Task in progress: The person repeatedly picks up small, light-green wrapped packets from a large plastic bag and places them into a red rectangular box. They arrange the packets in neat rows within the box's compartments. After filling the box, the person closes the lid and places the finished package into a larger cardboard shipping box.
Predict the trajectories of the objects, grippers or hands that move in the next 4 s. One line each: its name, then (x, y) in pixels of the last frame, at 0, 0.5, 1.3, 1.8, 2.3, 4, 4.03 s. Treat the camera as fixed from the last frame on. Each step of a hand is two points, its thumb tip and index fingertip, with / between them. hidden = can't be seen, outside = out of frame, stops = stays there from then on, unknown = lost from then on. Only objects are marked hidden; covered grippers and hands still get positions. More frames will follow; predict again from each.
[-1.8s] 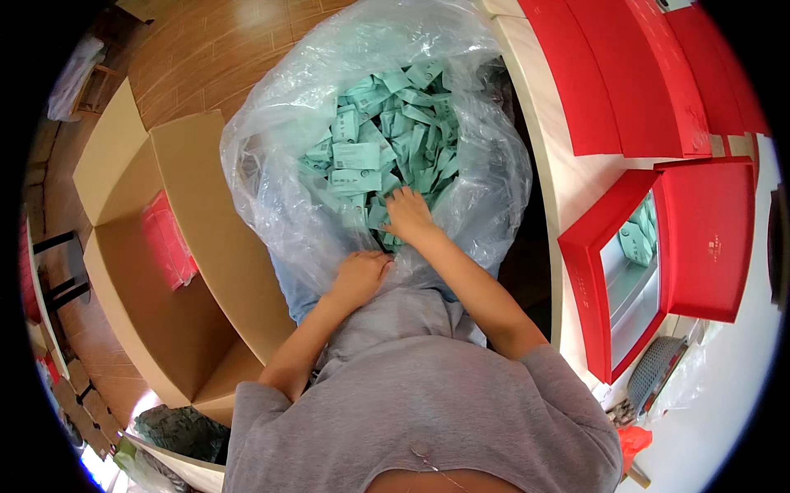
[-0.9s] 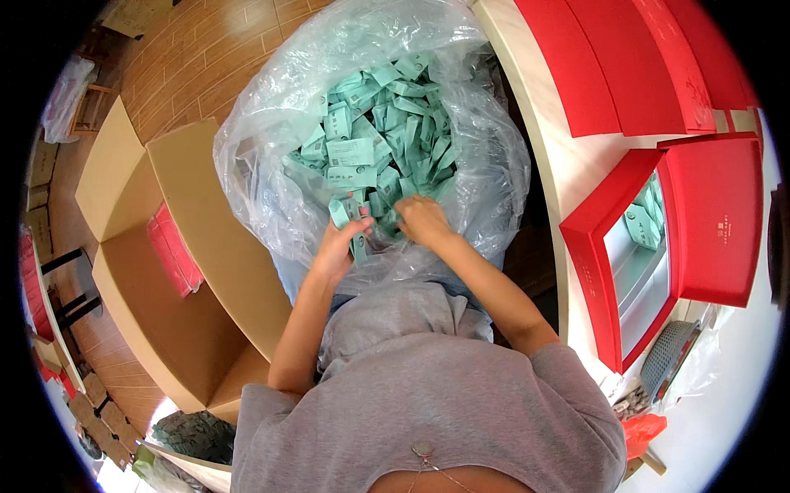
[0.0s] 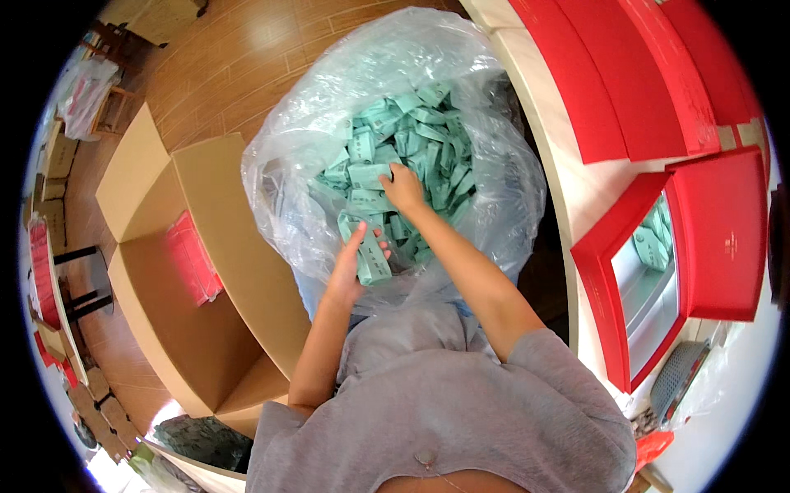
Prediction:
bunch of light-green packets: (365, 249) (369, 232) (371, 237) (377, 251) (379, 252) (363, 284) (363, 284)
left hand: (363, 225)/(370, 227) (386, 226)/(367, 199) (385, 237)/(348, 197) (395, 261)/(370, 211) (391, 269)/(366, 208) (338, 252)/(377, 254) (340, 253)/(379, 253)
right hand: (384, 179)/(390, 177) (405, 246)/(403, 233) (397, 238)/(403, 214) (398, 229)/(392, 198) (405, 239)/(401, 224) (378, 249)/(362, 221) (379, 246)/(363, 219)

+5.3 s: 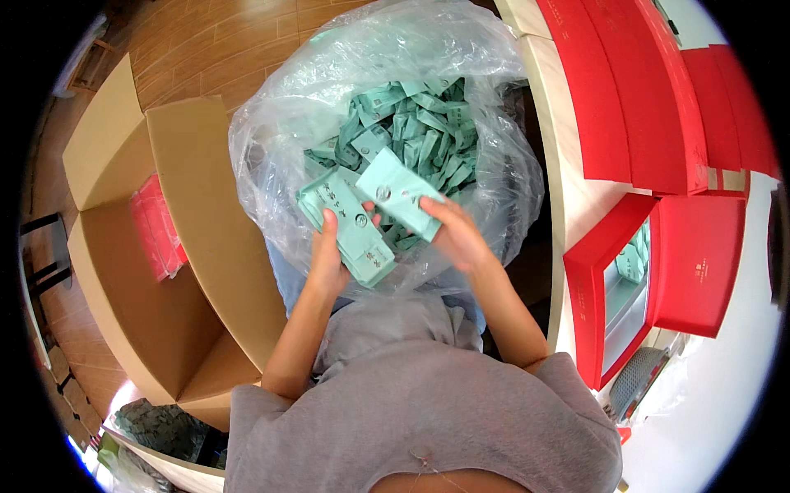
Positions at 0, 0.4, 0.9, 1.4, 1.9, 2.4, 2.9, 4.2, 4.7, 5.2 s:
bunch of light-green packets: (347, 228) (359, 213) (320, 202) (313, 208) (459, 208) (621, 263) (616, 251) (620, 276) stops
bunch of light-green packets: hidden hidden hidden hidden hidden hidden hidden (431, 163) (426, 187) (408, 246)
left hand: (324, 211)/(349, 200) (332, 210)/(349, 178) (257, 201)/(318, 192) (252, 208)/(316, 192) (383, 212)/(428, 170) (486, 226)/(495, 227) (458, 229)/(465, 229) (375, 184)/(366, 172) (389, 188)/(374, 161) (350, 170)/(362, 168)
right hand: (417, 198)/(405, 189) (383, 238)/(386, 207) (382, 260)/(399, 249) (374, 271)/(383, 259) (492, 267)/(529, 240) (618, 289)/(635, 281) (602, 265)/(644, 247) (436, 158)/(446, 134) (431, 207)/(432, 176) (427, 258)/(419, 226)

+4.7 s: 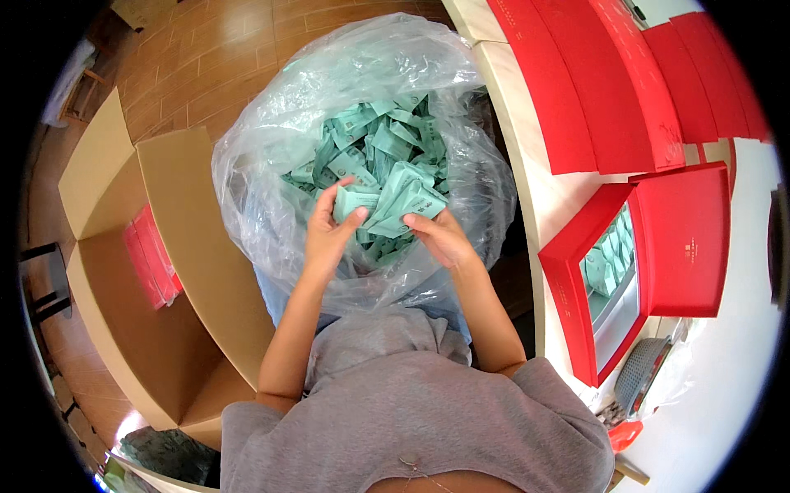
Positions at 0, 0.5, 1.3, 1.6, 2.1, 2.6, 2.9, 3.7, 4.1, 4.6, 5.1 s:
bunch of light-green packets: (397, 201) (383, 258) (353, 240) (344, 236) (333, 230) (346, 238) (348, 235) (349, 210) (360, 214) (369, 235) (355, 255)
left hand: (361, 204)/(347, 180) (323, 190)/(336, 188) (353, 244)/(348, 224) (354, 230)/(344, 214) (351, 221)/(322, 199) (332, 221)/(353, 208) (352, 230)/(353, 203) (304, 220)/(329, 194) (324, 230)/(352, 202) (346, 237)/(358, 217) (320, 201)/(339, 190)
right hand: (403, 220)/(404, 190) (403, 269)/(391, 238) (378, 244)/(379, 246) (389, 223)/(393, 214) (417, 188)/(421, 189) (398, 206)/(384, 195) (370, 240)/(370, 216) (363, 250)/(381, 213) (374, 257)/(401, 216) (375, 262)/(387, 224) (370, 291)/(378, 262)

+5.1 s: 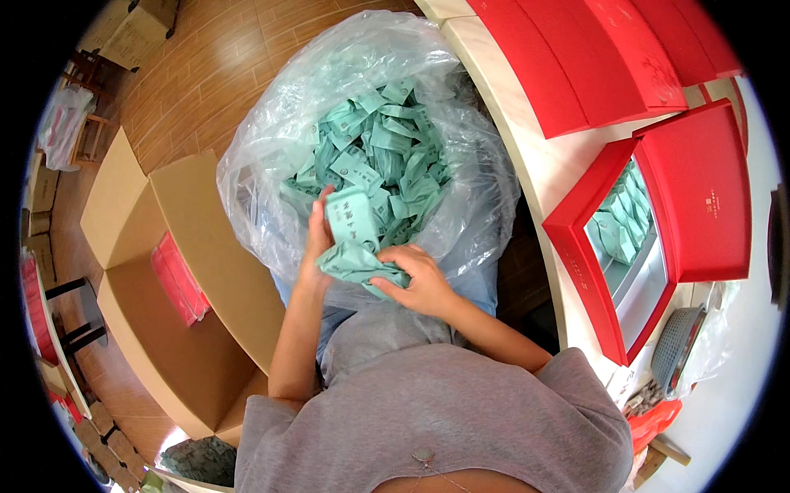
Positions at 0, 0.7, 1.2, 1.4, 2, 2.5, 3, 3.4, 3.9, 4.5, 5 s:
bunch of light-green packets: (358, 249) (350, 238) (409, 214) (566, 254) (609, 238) (602, 239) (609, 255) (609, 255) (609, 255) (609, 255) (613, 235)
small bunch of light-green packets: hidden hidden hidden hidden hidden hidden hidden (355, 170) (387, 184) (648, 285) (603, 255)
left hand: (318, 201)/(338, 189) (311, 208)/(340, 196) (352, 198)/(397, 174) (506, 210)/(535, 180) (595, 235)/(611, 227) (517, 231)/(532, 227) (412, 182)/(401, 176) (354, 183)/(347, 175) (373, 197)/(369, 173) (593, 242)/(628, 219) (591, 210)/(628, 212)
right hand: (375, 283)/(379, 253) (374, 259)/(388, 219) (437, 256)/(461, 219) (568, 297)/(598, 267) (598, 257)/(633, 232) (602, 249)/(629, 213) (473, 222)/(470, 203) (418, 195)/(414, 179) (393, 207)/(412, 180) (643, 293)/(656, 279) (609, 271)/(621, 253)

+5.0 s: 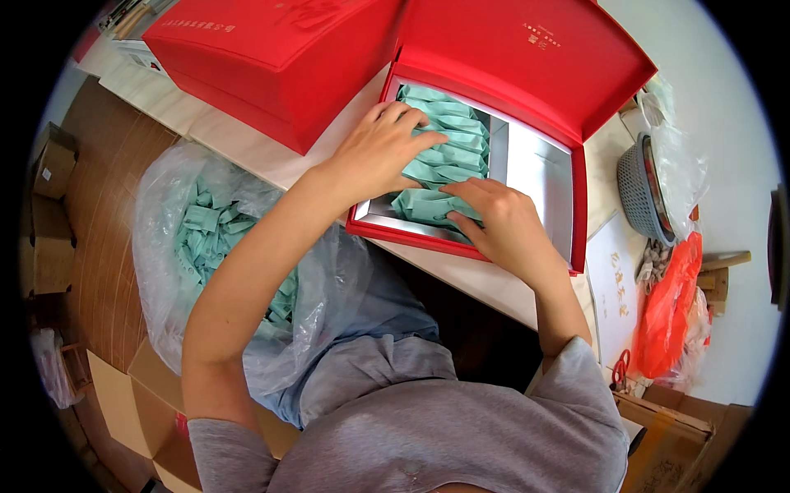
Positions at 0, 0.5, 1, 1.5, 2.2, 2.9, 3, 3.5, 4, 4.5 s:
small bunch of light-green packets: (434, 207) (430, 210) (414, 208) (422, 214) stops
light-green packet: hidden hidden hidden hidden hidden hidden hidden hidden (227, 218) (217, 282)
left hand: (402, 170)/(441, 138) (384, 206)/(404, 188) (378, 157)/(378, 150) (380, 152)/(384, 151) (463, 152)/(455, 97) (395, 134)/(400, 113) (296, 174)/(309, 168) (244, 230)/(220, 221) (244, 229)/(240, 205) (228, 288)/(211, 281)
right hand: (454, 215)/(451, 190) (464, 241)/(449, 218) (444, 251)/(430, 191) (423, 201)/(409, 153) (482, 118)/(481, 110) (495, 190)/(478, 176) (436, 267)/(414, 260) (310, 317)/(289, 311) (303, 315)/(285, 307) (251, 296)/(246, 254)

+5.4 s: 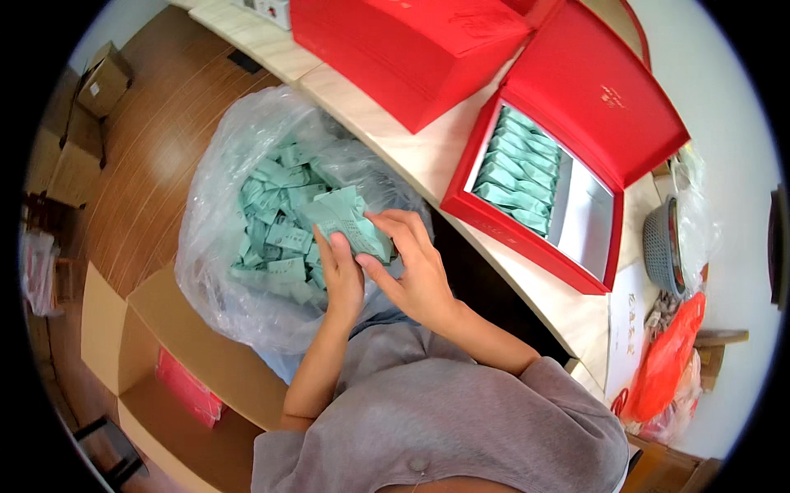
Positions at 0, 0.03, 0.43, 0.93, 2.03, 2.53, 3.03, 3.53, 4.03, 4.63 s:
light-green packet: (358, 229) (362, 227) (546, 197) (569, 177) (563, 174) (563, 174) (563, 174) (563, 174) hidden hidden
light-green packet: (336, 217) (339, 216) (403, 213) (393, 220) (408, 248) (410, 252) (584, 215) (560, 209) hidden hidden
light-green packet: hidden hidden hidden hidden hidden hidden hidden hidden (312, 253) (283, 264)
left hand: (318, 239)/(328, 215) (323, 240)/(327, 218) (362, 197)/(384, 191) (394, 203)/(425, 200) (420, 242)/(436, 254) (421, 243)/(429, 257) (415, 240)/(425, 252) (384, 240)/(395, 249) (268, 280)/(268, 277) (253, 293)/(263, 286)
right hand: (361, 265)/(371, 223) (369, 263)/(379, 224) (556, 205)/(559, 180) (582, 180)/(572, 166) (400, 272)/(417, 196) (425, 275)/(422, 213) (590, 221)/(598, 204) (562, 222)/(567, 209) (314, 259)/(314, 240) (306, 265)/(287, 243)

